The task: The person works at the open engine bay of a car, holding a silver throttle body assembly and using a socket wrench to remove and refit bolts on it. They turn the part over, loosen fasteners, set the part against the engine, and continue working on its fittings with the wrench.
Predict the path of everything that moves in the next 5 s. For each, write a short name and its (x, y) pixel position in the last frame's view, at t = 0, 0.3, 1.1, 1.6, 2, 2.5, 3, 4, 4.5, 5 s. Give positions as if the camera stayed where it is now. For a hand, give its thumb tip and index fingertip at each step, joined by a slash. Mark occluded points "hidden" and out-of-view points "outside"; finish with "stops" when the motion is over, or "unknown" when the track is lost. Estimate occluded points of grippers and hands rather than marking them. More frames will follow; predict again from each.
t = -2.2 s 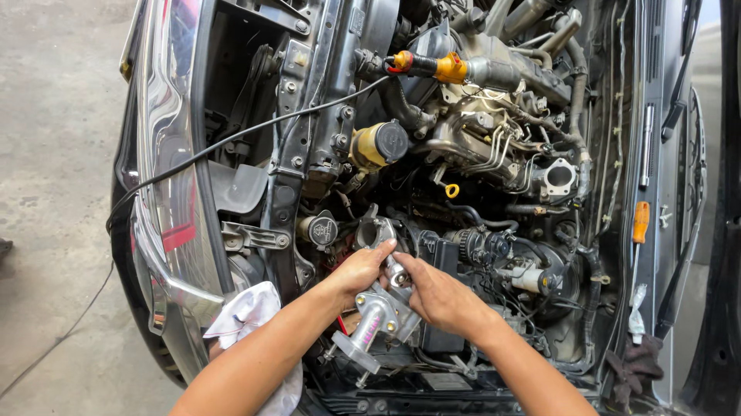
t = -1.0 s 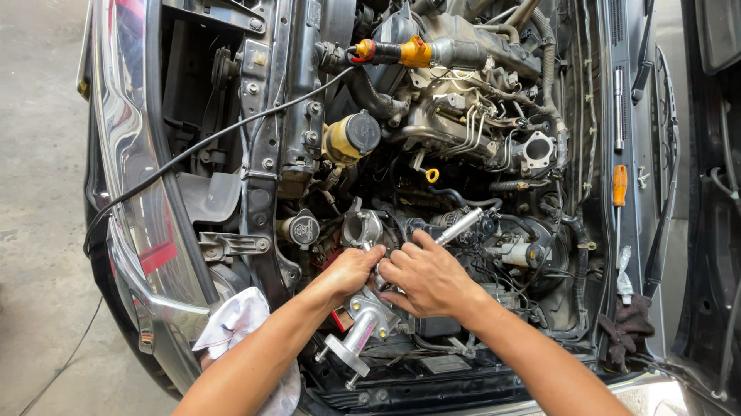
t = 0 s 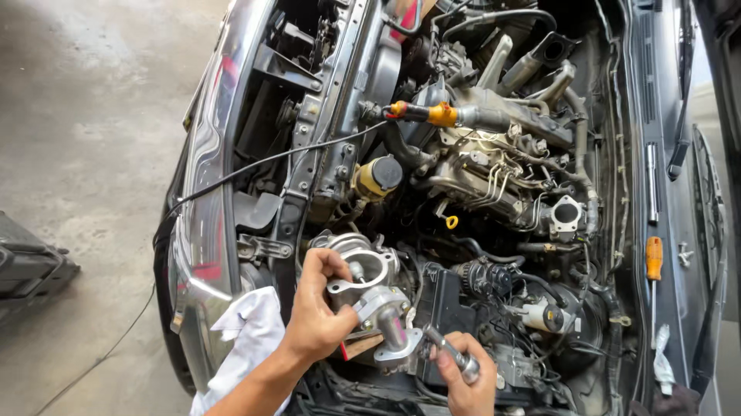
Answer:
silver throttle body assembly: (366, 289) (326, 323) (287, 326) (291, 307) (285, 291) (297, 295) stops
chrome ratchet socket wrench: (463, 362) (431, 349) (398, 330) (389, 333) (384, 334) (364, 318) (403, 293) (387, 305) (386, 283) (393, 295)
left hand: (346, 308)/(341, 273) (326, 349)/(307, 333) (309, 351)/(304, 355) (301, 329)/(297, 338) (297, 314)/(295, 306) (303, 324)/(313, 268) (306, 319)/(288, 269) (315, 320)/(286, 279) stops
right hand: (438, 354)/(441, 359) (412, 345)/(411, 348) (377, 333)/(388, 334) (369, 334)/(379, 331) (365, 335)/(375, 331) (347, 325)/(360, 313) (379, 319)/(369, 312) (363, 320)/(365, 318) (375, 295)/(376, 294) (380, 300)/(380, 300)

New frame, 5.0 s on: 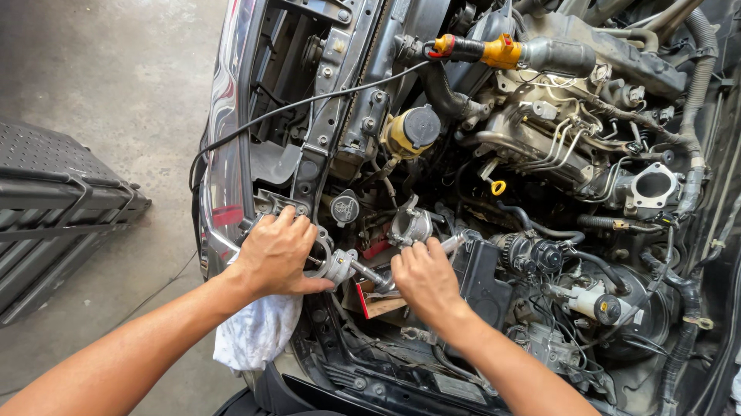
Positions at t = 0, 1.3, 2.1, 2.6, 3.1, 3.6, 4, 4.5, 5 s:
silver throttle body assembly: (316, 254) (316, 256) (312, 241) (317, 253) (302, 255) (308, 252) (304, 255) (308, 258) (367, 246)
chrome ratchet socket wrench: (419, 266) (412, 246) (404, 246) (397, 253) (412, 255) (360, 246) (391, 269) (393, 298) (508, 367)
left hand: (331, 286)/(300, 241) (332, 260)/(302, 244) (333, 253)/(307, 220) (331, 258)/(300, 237) (328, 289)/(346, 259) (336, 281)/(328, 267) (339, 276)/(331, 247) (274, 288)/(331, 243) (342, 307)/(360, 219)
right hand: (404, 270)/(404, 270) (377, 258)/(404, 263) (382, 248)/(399, 258) (371, 260)/(390, 259) (375, 260)/(392, 272) (369, 235)/(391, 226) (368, 276)/(376, 271) (353, 304)/(368, 310) (446, 347)/(462, 359)

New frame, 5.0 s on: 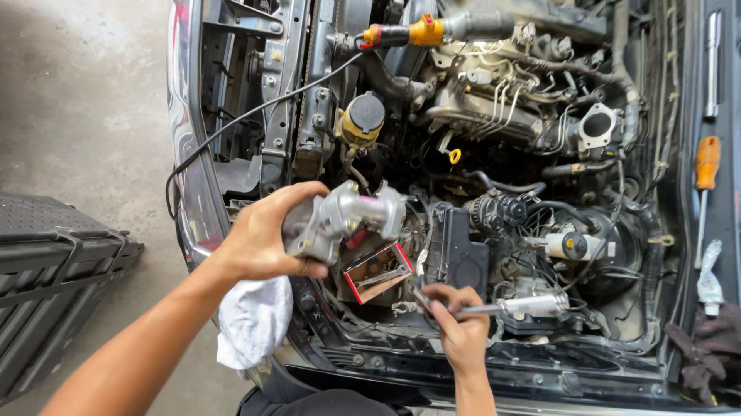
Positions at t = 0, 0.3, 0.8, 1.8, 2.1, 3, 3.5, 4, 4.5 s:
silver throttle body assembly: (333, 220) (387, 200) (410, 249) (437, 291) (444, 294) (469, 304) (470, 312) (485, 314) (449, 306)
chrome ratchet socket wrench: (492, 309) (510, 339) (509, 340) (524, 376) (540, 389) (618, 354) (607, 340) (608, 328) (588, 335)
left hand: (322, 278)/(323, 197) (360, 232)/(393, 167) (370, 221)/(449, 236) (407, 254)/(455, 272) (403, 276)/(445, 272) (440, 316)/(475, 281) (441, 333)/(462, 309) outside/(441, 402) (429, 340)/(474, 301)
right hand: (434, 304)/(450, 312) (465, 333)/(475, 337) (466, 332)/(467, 316) (465, 373)/(486, 332) (489, 388)/(502, 333) (533, 347)/(545, 321) (524, 346)/(542, 322) (534, 338)/(553, 315) (511, 339)/(518, 311)

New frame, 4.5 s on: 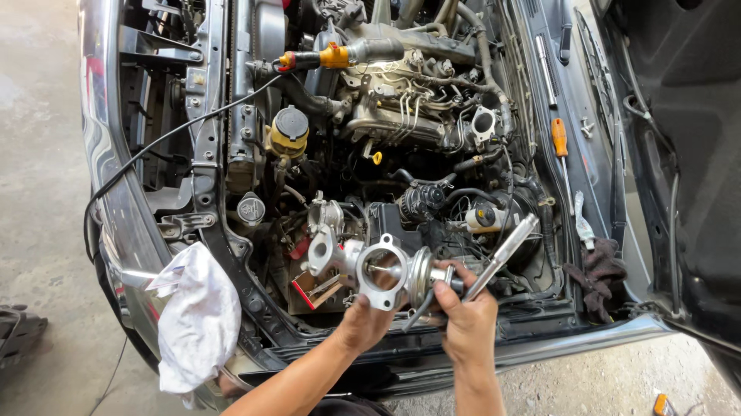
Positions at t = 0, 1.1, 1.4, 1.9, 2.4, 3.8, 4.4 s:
silver throttle body assembly: (384, 270) (270, 273) (235, 274) (230, 273) (229, 270) (217, 288) (218, 290)
chrome ratchet socket wrench: (492, 266) (444, 292) (379, 315) (351, 266) (306, 227) (289, 238) (288, 241)
left hand: (370, 299)/(405, 265) (261, 299)/(258, 241) (222, 306)/(219, 253) (253, 309)/(223, 250) (260, 281)/(227, 247) (261, 288)/(235, 268) (262, 295)/(236, 274)
right hand: (438, 284)/(441, 264) (419, 286)/(400, 286) (365, 324)/(353, 293) (351, 259)/(347, 257) (308, 204)/(292, 241) (274, 221)/(277, 235) (276, 229)/(275, 242)

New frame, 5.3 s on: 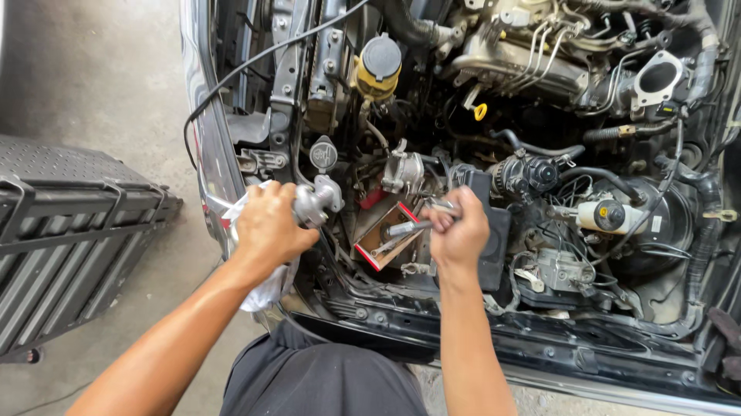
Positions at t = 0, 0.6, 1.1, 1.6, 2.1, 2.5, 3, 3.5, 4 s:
silver throttle body assembly: (299, 208) (314, 239) (310, 240) (311, 241) (321, 224) (322, 207) (320, 212) (302, 225) (313, 225)
chrome ratchet socket wrench: (431, 217) (440, 249) (436, 247) (432, 251) (432, 252) (427, 252) (425, 254) (426, 254) (406, 235)
left hand: (308, 227)/(294, 197) (284, 216)/(350, 205) (284, 234)/(346, 206) (283, 237)/(343, 210) (336, 240)/(338, 195) (332, 236)/(309, 182) (326, 244)/(309, 189) (314, 253)/(315, 210) (324, 251)/(307, 204)
right hand: (468, 187)/(452, 205) (485, 221)/(461, 243) (477, 217)/(454, 240) (471, 218)/(450, 244) (467, 220)/(446, 244) (459, 222)/(440, 244) (456, 223)/(438, 246) (456, 225)/(440, 245) (392, 218)/(389, 233)

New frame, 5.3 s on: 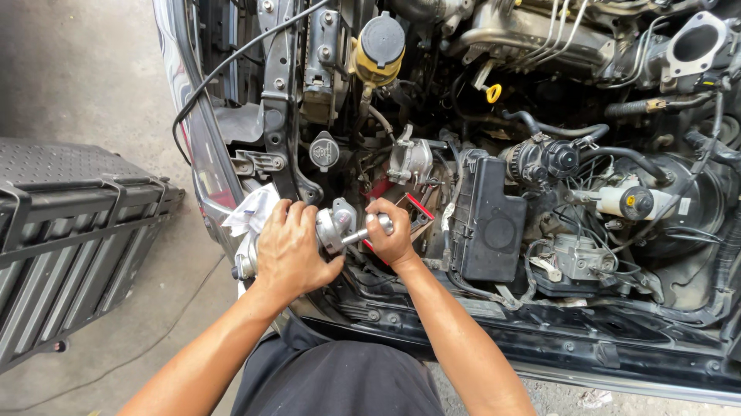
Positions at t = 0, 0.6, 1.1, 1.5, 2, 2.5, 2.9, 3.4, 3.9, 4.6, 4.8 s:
chrome ratchet socket wrench: (380, 224) (374, 217) (380, 209) (428, 222) (406, 213) (385, 220) (389, 228) (391, 224) (373, 209) (363, 198) (362, 197)
right hand: (369, 215)/(369, 214) (364, 210)/(365, 219) (379, 191)/(373, 200) (439, 202)/(422, 173) (417, 197)/(401, 180) (387, 191)/(375, 182) (355, 178)/(358, 195) (343, 178)/(356, 189) (330, 191)/(356, 187) (336, 198)/(355, 187) (340, 197)/(355, 189)

